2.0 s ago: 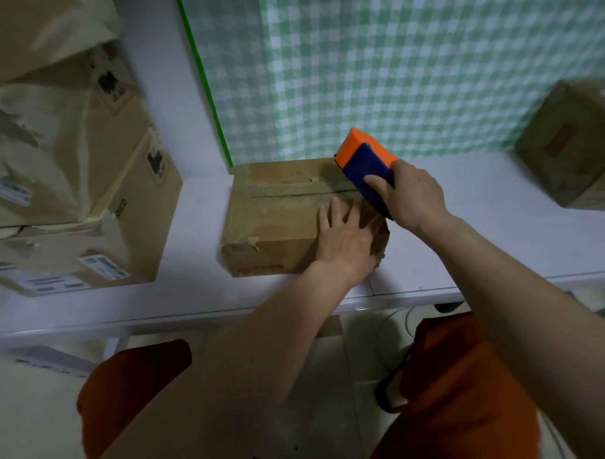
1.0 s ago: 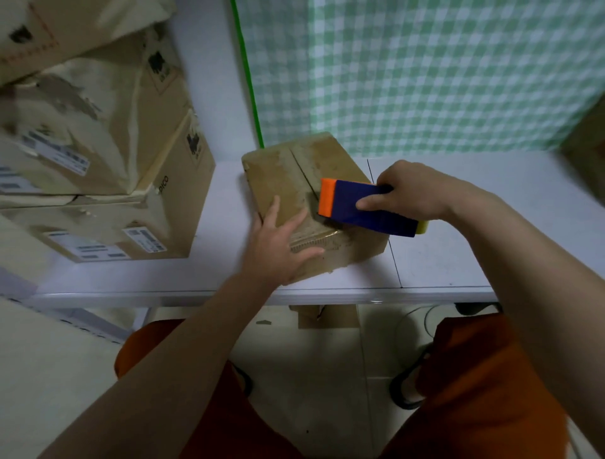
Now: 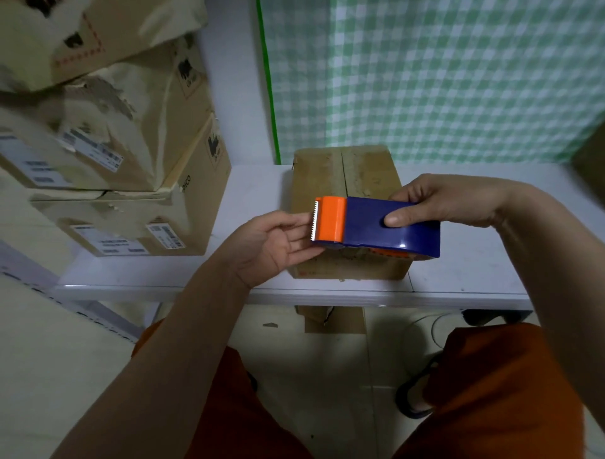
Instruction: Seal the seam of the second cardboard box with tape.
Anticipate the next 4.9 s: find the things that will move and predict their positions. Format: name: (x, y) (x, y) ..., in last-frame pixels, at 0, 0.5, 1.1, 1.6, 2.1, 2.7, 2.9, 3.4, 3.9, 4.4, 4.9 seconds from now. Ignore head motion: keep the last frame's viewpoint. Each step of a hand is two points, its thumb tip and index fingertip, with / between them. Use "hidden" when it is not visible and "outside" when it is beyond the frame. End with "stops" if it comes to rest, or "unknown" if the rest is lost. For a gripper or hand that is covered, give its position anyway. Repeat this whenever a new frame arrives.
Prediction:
blue and orange tape dispenser: (377, 226) (366, 232) (364, 237) (379, 236) (375, 232) (375, 233) (374, 234) (374, 235) (433, 233) (431, 239) (480, 238)
left hand: (304, 222)/(321, 219) (307, 225)/(319, 227) (305, 234)/(314, 232) (272, 232)/(280, 240) (279, 227)/(283, 250) (301, 239)/(302, 230) (299, 254)/(302, 232) (307, 242)/(310, 234) (317, 238)/(319, 230) (350, 245)/(353, 230) (350, 240)/(352, 227)
right hand: (381, 219)/(375, 230) (381, 225)/(362, 235) (370, 231)/(362, 241) (373, 226)/(374, 240) (345, 221)/(369, 231) (347, 225)/(372, 233) (345, 227)/(375, 233) (343, 219)/(379, 236) (405, 222)/(442, 232) (409, 231)/(448, 241) (463, 229)/(495, 239)

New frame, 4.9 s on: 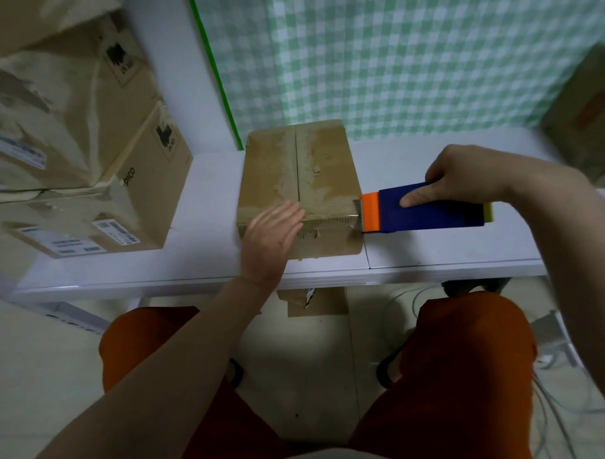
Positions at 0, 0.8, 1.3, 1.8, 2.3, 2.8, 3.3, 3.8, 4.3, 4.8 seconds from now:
flat brown cardboard box: (300, 190) (300, 190) (300, 190) (300, 190) (300, 190) (299, 184) (308, 157) outside outside (474, 152)
blue and orange tape dispenser: (425, 208) (459, 212) (439, 218) (432, 213) (415, 214) (418, 219) stops
left hand: (296, 221)/(299, 207) (352, 220)/(348, 198) (358, 219)/(346, 192) (358, 221)/(346, 192) (355, 227)/(347, 196) (285, 207)/(240, 182) (277, 169)/(248, 160) (526, 109)/(464, 93) (530, 183)/(515, 160) (424, 179)/(422, 164)
right hand: (396, 200)/(432, 208) (440, 201)/(463, 218) (417, 208)/(452, 206) (418, 202)/(426, 211) (399, 190)/(407, 184) (354, 194)/(362, 185) (356, 166)/(364, 156) outside outside (484, 186)/(504, 163)

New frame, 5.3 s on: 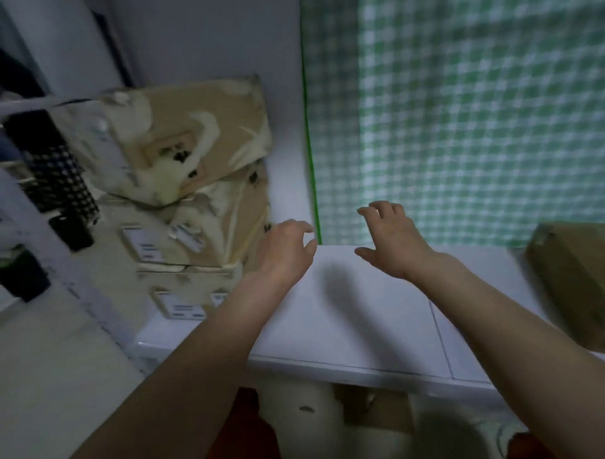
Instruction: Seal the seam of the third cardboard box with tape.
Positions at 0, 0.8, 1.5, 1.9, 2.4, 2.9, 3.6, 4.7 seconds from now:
blue and orange tape dispenser: (498, 330) (498, 330) (498, 330) (498, 330) (498, 330) (498, 330) (503, 334) (420, 244)
worn cardboard box with white labels: (170, 137) (149, 139) (159, 135) (194, 134) (316, 146) (368, 277) (372, 297) (375, 288)
left hand: (313, 236)/(312, 224) (87, 143)/(77, 152) (108, 111)/(69, 128) (165, 126)/(122, 136) (285, 166)/(229, 155) (353, 304)/(298, 288) (380, 304)/(351, 263) (387, 337)/(399, 270)
right hand: (353, 247)/(360, 206) (138, 171)/(168, 129) (139, 155)/(182, 106) (194, 129)/(245, 108) (350, 144)/(380, 139) (415, 293)/(439, 298) (480, 301)/(463, 316) (433, 252)/(438, 247)

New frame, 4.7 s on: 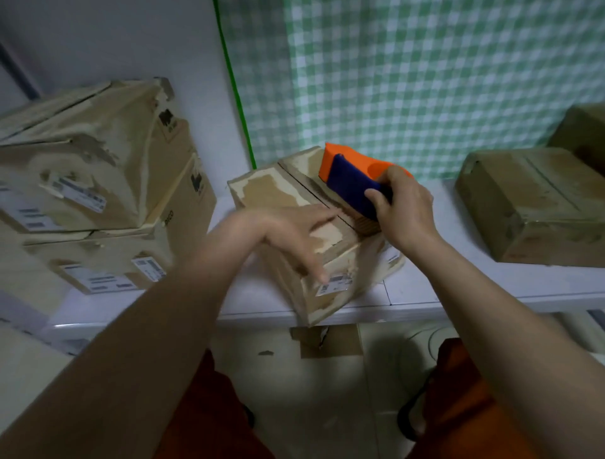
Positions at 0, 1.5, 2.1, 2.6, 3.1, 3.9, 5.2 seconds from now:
blue and orange tape dispenser: (361, 182) (317, 178) (305, 182) (313, 179) (338, 171) (338, 177) (375, 169)
worn cardboard box with white labels: (317, 232) (348, 220) stops
left hand: (328, 278)/(339, 210) (263, 192)/(267, 181) (254, 177)/(264, 173) (253, 190)/(254, 192) (259, 201)/(257, 202) (277, 189)/(257, 178) (348, 246)/(320, 186)
right hand: (371, 187)/(376, 181) (350, 178)/(350, 179) (305, 167)/(323, 189) (305, 167)/(324, 185) (315, 165)/(340, 173) (314, 171)/(339, 178) (347, 161)/(378, 167)

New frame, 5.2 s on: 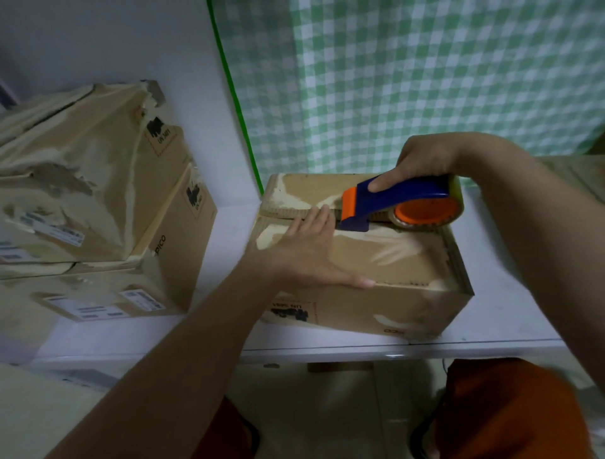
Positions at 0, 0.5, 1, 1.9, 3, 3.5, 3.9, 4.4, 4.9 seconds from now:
blue and orange tape dispenser: (402, 202) (468, 204) (471, 208) (463, 220) (496, 269) (537, 302) (536, 296) (500, 289) (516, 284)
worn cardboard box with white labels: (357, 254) (357, 254) (357, 254) (349, 249) (357, 246) (346, 245) (346, 245) (346, 245) (339, 242)
left hand: (366, 291)/(332, 209) (375, 283)/(333, 209) (464, 283)/(389, 209) (440, 279)/(386, 213) (413, 280)/(412, 220) (406, 273)/(417, 220) (424, 247)/(421, 219) (425, 239)/(406, 209) (412, 244)/(409, 202)
right hand: (366, 188)/(403, 193) (436, 194)/(473, 198) (442, 191)/(475, 199) (446, 204)/(466, 217) (494, 256)/(504, 277) (542, 299)/(529, 316) (526, 295)/(525, 304) (469, 281)/(496, 289) (489, 269)/(519, 288)

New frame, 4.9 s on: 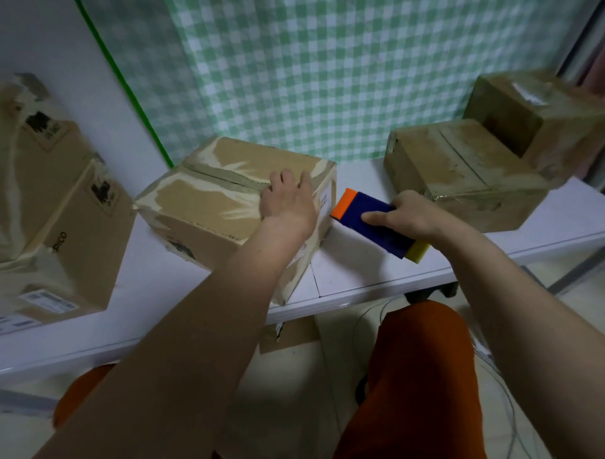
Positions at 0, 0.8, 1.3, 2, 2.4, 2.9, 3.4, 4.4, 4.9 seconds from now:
blue and orange tape dispenser: (380, 224) (333, 269) (294, 288) (254, 306) (241, 302) (244, 281) (249, 255) (245, 256) (249, 251)
worn cardboard box with white labels: (240, 214) (247, 227) (240, 234) stops
left hand: (308, 207)/(301, 170) (278, 256)/(280, 218) (221, 284)/(242, 279) (204, 292)/(218, 293) (185, 285)/(192, 283) (131, 267)/(135, 276) (148, 262)/(162, 280) (179, 281)/(171, 249) (184, 256)/(179, 248)
right hand: (359, 215)/(383, 228) (326, 270)/(330, 272) (301, 298)/(294, 289) (258, 318)/(260, 305) (240, 315)/(247, 302) (228, 289)/(254, 282) (209, 256)/(255, 252) (210, 265)/(251, 258) (216, 260)/(254, 255)

